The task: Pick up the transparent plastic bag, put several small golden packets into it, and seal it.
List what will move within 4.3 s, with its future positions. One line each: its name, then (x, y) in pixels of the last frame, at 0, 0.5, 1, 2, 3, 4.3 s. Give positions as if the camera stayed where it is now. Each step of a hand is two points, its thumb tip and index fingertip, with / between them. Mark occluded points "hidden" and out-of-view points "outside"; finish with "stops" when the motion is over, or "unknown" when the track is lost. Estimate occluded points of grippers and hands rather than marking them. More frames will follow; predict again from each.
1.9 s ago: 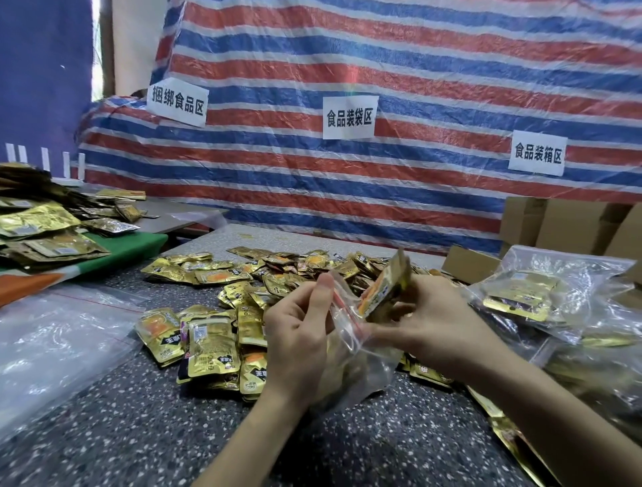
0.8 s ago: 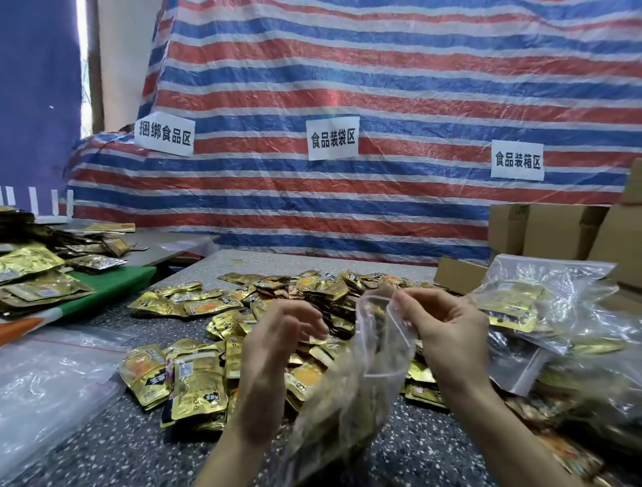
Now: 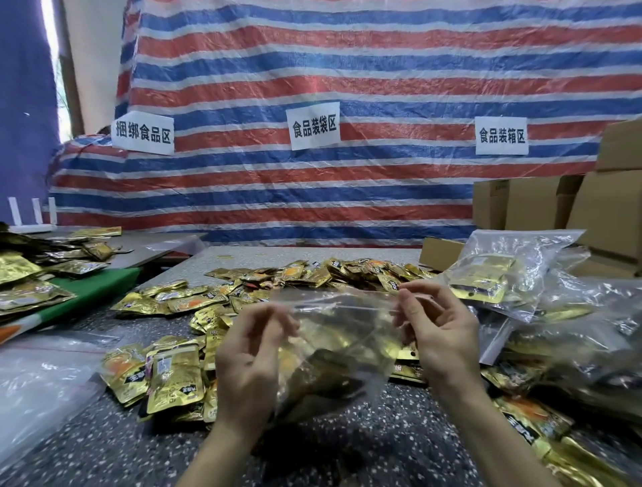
transparent zip bag: (331, 353) (320, 348) (331, 325) (320, 325) (345, 347) (291, 338)
small golden packet: (321, 380) (310, 369) (334, 357) (323, 357) (335, 378) (289, 373)
left hand: (280, 311)/(288, 315) (265, 282)/(279, 288) (275, 271)/(282, 280) (243, 274)/(249, 274) (299, 279)/(295, 275) (237, 261)/(246, 267)
right hand: (401, 299)/(396, 292) (381, 303)/(378, 278) (379, 282)/(371, 274) (375, 266)/(370, 242) (286, 282)/(292, 288) (329, 283)/(335, 292)

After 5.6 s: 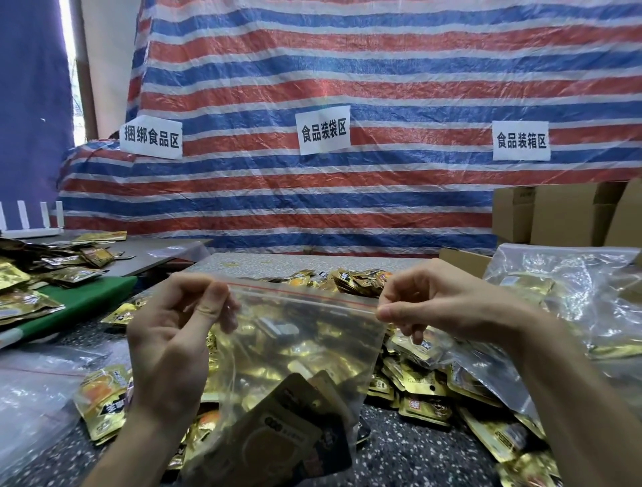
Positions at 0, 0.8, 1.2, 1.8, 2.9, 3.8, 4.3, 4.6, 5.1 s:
transparent zip bag: (291, 382) (280, 388) (387, 270) (512, 299) (520, 302) stops
small golden packet: (281, 434) (281, 439) (383, 286) (514, 306) hidden hidden hidden hidden hidden
transparent zip bag: hidden hidden hidden hidden outside outside (289, 392) (336, 412) (332, 462)
left hand: (223, 283)/(228, 292) (240, 288)/(252, 295) (315, 332)/(315, 316) (370, 391)/(374, 373) (169, 355)/(176, 344) (60, 332)/(47, 362) (275, 302)/(287, 307) (283, 344)/(286, 332) (315, 386)/(310, 399)
right hand: (377, 318)/(385, 326) (317, 383)/(309, 373) (437, 257)/(438, 262) (562, 261)/(577, 249) (334, 384)/(331, 375) (331, 383)/(329, 383) (333, 372)/(333, 333) (356, 360)/(354, 348) (358, 412)/(345, 360)

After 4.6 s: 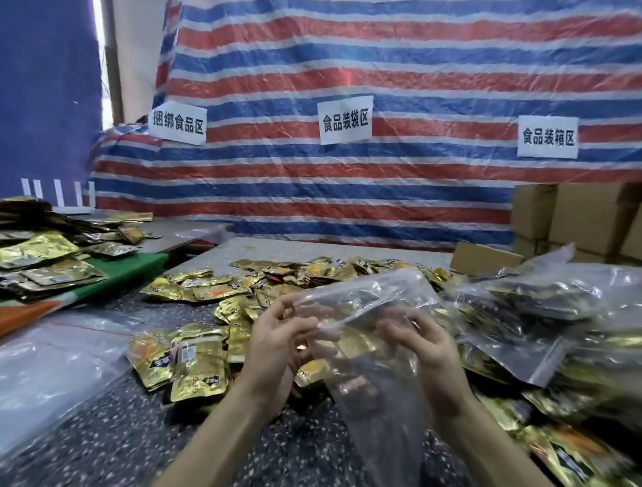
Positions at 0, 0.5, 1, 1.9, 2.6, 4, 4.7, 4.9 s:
transparent zip bag: (371, 362) (370, 397) (372, 415) (390, 385) (413, 379) (397, 373) (394, 409) (398, 416)
small golden packet: hidden hidden hidden hidden hidden (292, 255) (350, 310) (369, 321)
left hand: (316, 313)/(318, 303) (345, 349)/(340, 360) (367, 372)/(342, 367) (341, 347)/(345, 339) (360, 294)/(368, 301) (256, 240)/(263, 243) (338, 287)/(341, 289) (356, 305)/(355, 294)
right hand: (380, 330)/(378, 321) (384, 371)/(370, 331) (357, 353)/(364, 373) (388, 338)/(376, 314) (390, 327)/(396, 336) (404, 327)/(402, 315) (384, 335)/(382, 323) (404, 317)/(398, 313)

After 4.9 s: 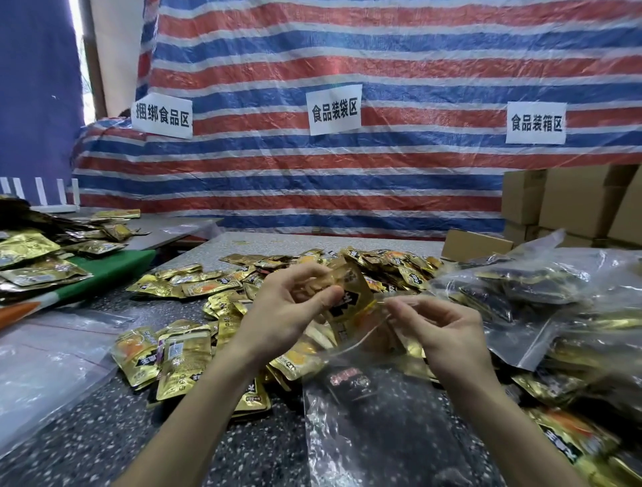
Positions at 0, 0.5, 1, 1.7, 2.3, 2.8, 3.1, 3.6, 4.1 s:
transparent zip bag: (381, 407) (390, 381) (388, 393) (393, 393) (389, 393) (384, 396) (387, 397) (391, 383) (378, 364)
small golden packet: (356, 311) (383, 426) (373, 429) (374, 424) (375, 424) (372, 431) (365, 452) (374, 453) (341, 412)
small golden packet: (298, 359) (298, 359) (301, 357) (308, 263) (330, 283) (347, 315) (355, 349) (390, 434) (385, 420)
left hand: (343, 296)/(341, 285) (327, 281)/(337, 306) (299, 400)/(315, 333) (262, 246)/(277, 241) (285, 259)/(295, 260) (329, 282)/(325, 266) (358, 292)/(352, 292) (335, 309)/(340, 307) (311, 273)/(306, 264)
right hand: (391, 306)/(385, 302) (440, 278)/(423, 279) (421, 287)/(406, 297) (410, 297)/(413, 310) (414, 295)/(413, 293) (402, 299)/(401, 297) (408, 296)/(397, 293) (437, 282)/(423, 284) (463, 268)/(439, 283)

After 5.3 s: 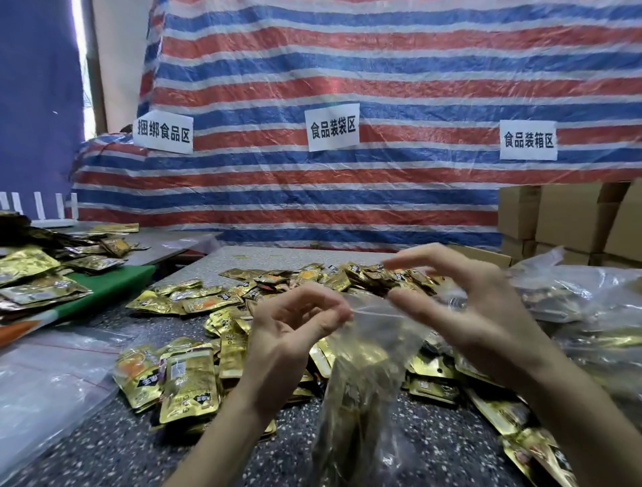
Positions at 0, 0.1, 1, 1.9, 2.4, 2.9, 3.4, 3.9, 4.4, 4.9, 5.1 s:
transparent zip bag: (363, 387) (358, 393) (351, 391) (348, 377) (352, 376) (369, 372) (379, 372) (422, 298) (507, 274) (461, 284) (461, 284)
small golden packet: (343, 422) (338, 428) (335, 426) (312, 413) (314, 415) (332, 408) (343, 416) (396, 337) hidden hidden hidden
small golden packet: (361, 427) (355, 431) (350, 431) (338, 448) (340, 447) (359, 442) (373, 445) (409, 349) (492, 277) hidden hidden
left hand: (343, 313)/(350, 315) (346, 311)/(352, 313) (342, 294)/(347, 302) (315, 280)/(328, 293) (310, 274)/(323, 290) (303, 271)/(315, 280) (325, 285)/(341, 296) (342, 298)/(339, 270) (384, 335)/(388, 319) (372, 328)/(379, 318) (364, 332)/(370, 324)
right hand: (381, 300)/(373, 277) (353, 320)/(345, 298) (338, 303)/(348, 309) (395, 321)/(392, 325) (450, 340)/(446, 344) (471, 330)/(477, 337) (389, 456)/(380, 389) (447, 338)/(447, 311) (525, 258)/(549, 262) (407, 297)/(419, 291) (353, 366)/(359, 369)

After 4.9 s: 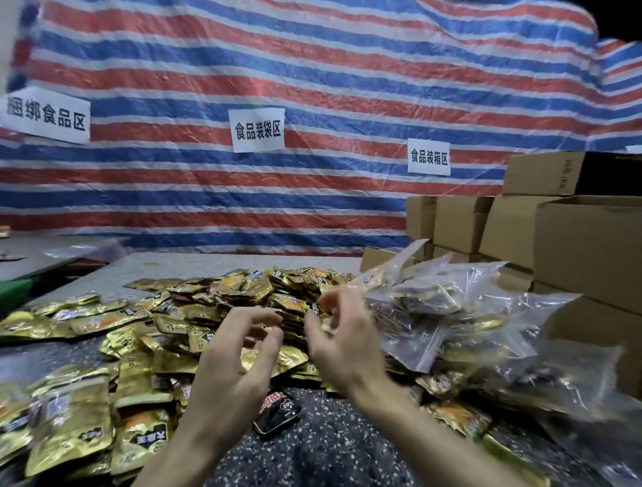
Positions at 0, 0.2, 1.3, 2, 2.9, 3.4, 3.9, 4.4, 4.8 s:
transparent zip bag: hidden hidden outside (241, 388) (210, 465) (234, 459) (205, 411) (208, 412) (201, 407)
left hand: (282, 334)/(288, 324) (276, 338)/(281, 331) outside (300, 384)/(304, 378) (280, 392)/(272, 414) (262, 400)/(252, 418) (197, 357)/(196, 354) (215, 362)/(203, 373) (202, 356)/(188, 377)
right hand: (318, 301)/(329, 295) (266, 373)/(273, 375) (276, 385)/(278, 389) (301, 342)/(294, 379) (261, 421)/(276, 426) (274, 406)/(278, 409) (292, 361)/(288, 367) (230, 384)/(239, 356) (278, 336)/(284, 339)

